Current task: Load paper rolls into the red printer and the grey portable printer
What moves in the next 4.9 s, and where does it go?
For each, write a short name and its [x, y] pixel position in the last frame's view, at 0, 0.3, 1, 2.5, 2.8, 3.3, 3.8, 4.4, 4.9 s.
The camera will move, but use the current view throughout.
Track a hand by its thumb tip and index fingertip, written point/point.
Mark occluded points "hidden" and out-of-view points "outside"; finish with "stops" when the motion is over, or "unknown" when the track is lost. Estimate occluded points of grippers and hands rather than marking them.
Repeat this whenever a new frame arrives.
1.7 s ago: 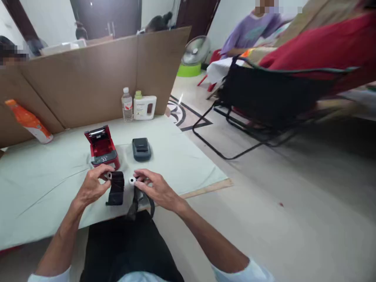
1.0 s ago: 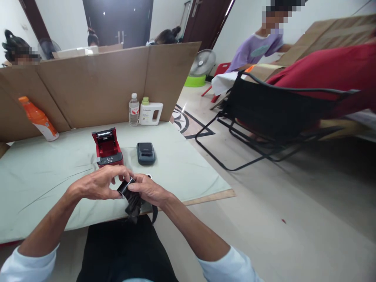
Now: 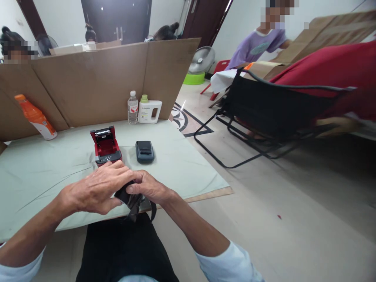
black paper roll with wide tail: [126, 193] [126, 190] [114, 178] [107, 159] [108, 159] [108, 160] hidden hidden hidden
left hand: [120, 198]/[142, 184] [127, 203]/[138, 175] [111, 181]/[113, 174] [92, 141]/[87, 131] [94, 143]/[93, 133] [100, 165]/[100, 152] [102, 167]/[99, 154] stops
right hand: [126, 191]/[120, 186] [128, 190]/[122, 187] [112, 177]/[112, 175] [116, 168]/[109, 163] [113, 167]/[110, 166] [111, 169]/[110, 166] [118, 165]/[114, 146] [118, 166]/[114, 153] [119, 165]/[116, 149]

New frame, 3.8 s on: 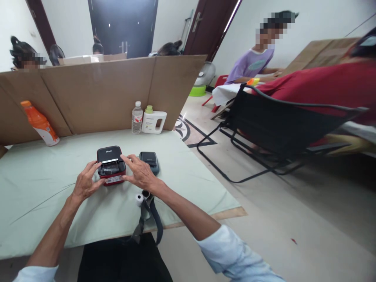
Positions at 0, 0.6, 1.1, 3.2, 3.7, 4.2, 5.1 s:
left hand: [104, 178]/[102, 163] [105, 178]/[103, 165] [105, 177]/[102, 163] [112, 173]/[99, 155] unknown
right hand: [122, 176]/[119, 156] [122, 177]/[118, 163] [123, 176]/[120, 159] [220, 179]/[222, 189] [228, 181]/[230, 184] [247, 191]/[240, 190] [202, 167]/[198, 165]

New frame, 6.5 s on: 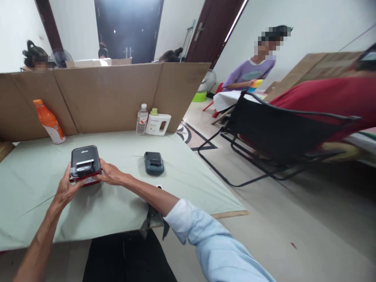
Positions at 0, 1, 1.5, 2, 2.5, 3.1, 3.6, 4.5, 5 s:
grey portable printer: [154, 163] [156, 160] [140, 157] [127, 164] stops
white paper roll with wide black tail: [148, 191] [148, 191] [148, 191] [148, 191] [148, 193] [143, 193] [134, 194] stops
small black paper roll: [154, 188] [154, 188] [154, 188] [154, 188] [154, 188] [149, 192] [142, 193] stops
white paper roll with narrow dark tail: [159, 188] [159, 188] [159, 188] [159, 188] [161, 187] [156, 190] [149, 190] stops
left hand: [88, 177]/[76, 160] [147, 172]/[144, 162] [135, 169]/[133, 161] [123, 176]/[118, 168] [140, 197]/[146, 189] [141, 199]/[144, 198] [132, 198]/[141, 192] [124, 176]/[118, 166] [124, 173]/[119, 159]
right hand: [92, 178]/[93, 162] [162, 160]/[162, 164] [145, 159]/[144, 164] [134, 165]/[132, 168] [158, 176]/[152, 181] [149, 185]/[145, 188] [144, 186]/[140, 187] [132, 170]/[130, 162] [130, 175]/[130, 162]

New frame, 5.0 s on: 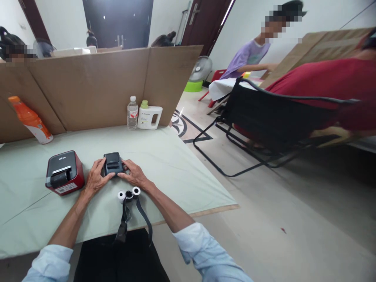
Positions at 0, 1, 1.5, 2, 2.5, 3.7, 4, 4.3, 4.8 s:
left hand: [112, 173]/[107, 158] [110, 171]/[110, 165] [108, 166]/[110, 165] [107, 163]/[109, 165] [110, 173]/[107, 163] [105, 163]/[103, 164] stops
right hand: [118, 175]/[118, 160] [118, 176]/[119, 161] [118, 176]/[118, 161] [117, 168]/[113, 161] [116, 166]/[112, 166] [114, 177]/[116, 156] stops

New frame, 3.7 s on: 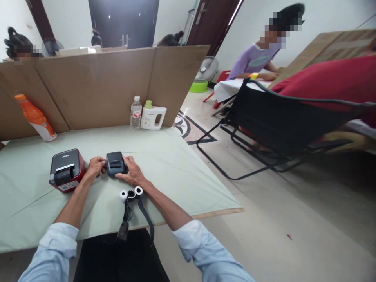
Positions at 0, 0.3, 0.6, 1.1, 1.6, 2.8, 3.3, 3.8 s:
left hand: [107, 161]/[106, 163] [107, 162]/[106, 162] [106, 162]/[106, 162] [106, 163]/[105, 162] [107, 162]/[105, 162] [107, 156]/[110, 149] [113, 156]/[116, 157] [114, 154]/[115, 155]
right hand: [116, 176]/[119, 155] [116, 176]/[119, 155] [116, 176]/[119, 155] [116, 176]/[119, 156] [115, 175]/[118, 156] [119, 163]/[116, 159] [116, 161]/[114, 154] [119, 147]/[117, 149]

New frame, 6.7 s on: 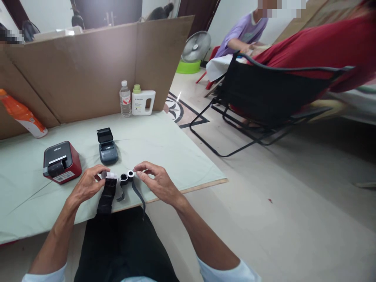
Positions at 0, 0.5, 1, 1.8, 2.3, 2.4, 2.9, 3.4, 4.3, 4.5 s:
white paper roll with wide black tail: [109, 175] [108, 167] [110, 174] [108, 184] [113, 174] [111, 176] [115, 172] [113, 179] [105, 146] [108, 146]
left hand: [105, 179]/[111, 174] [102, 171]/[106, 164] [104, 183]/[108, 174] [109, 198]/[118, 175] [112, 188]/[115, 151] [110, 188]/[119, 156] [114, 187]/[119, 150] [111, 188]/[125, 164] [98, 151]/[104, 146] [101, 149]/[107, 145]
right hand: [136, 172]/[133, 173] [113, 170]/[111, 162] [114, 170]/[111, 169] [113, 179]/[111, 184] [118, 171]/[115, 176] [115, 172]/[114, 176] [117, 170]/[113, 175] [115, 177]/[116, 181] [110, 160]/[111, 148] [111, 160]/[111, 151]

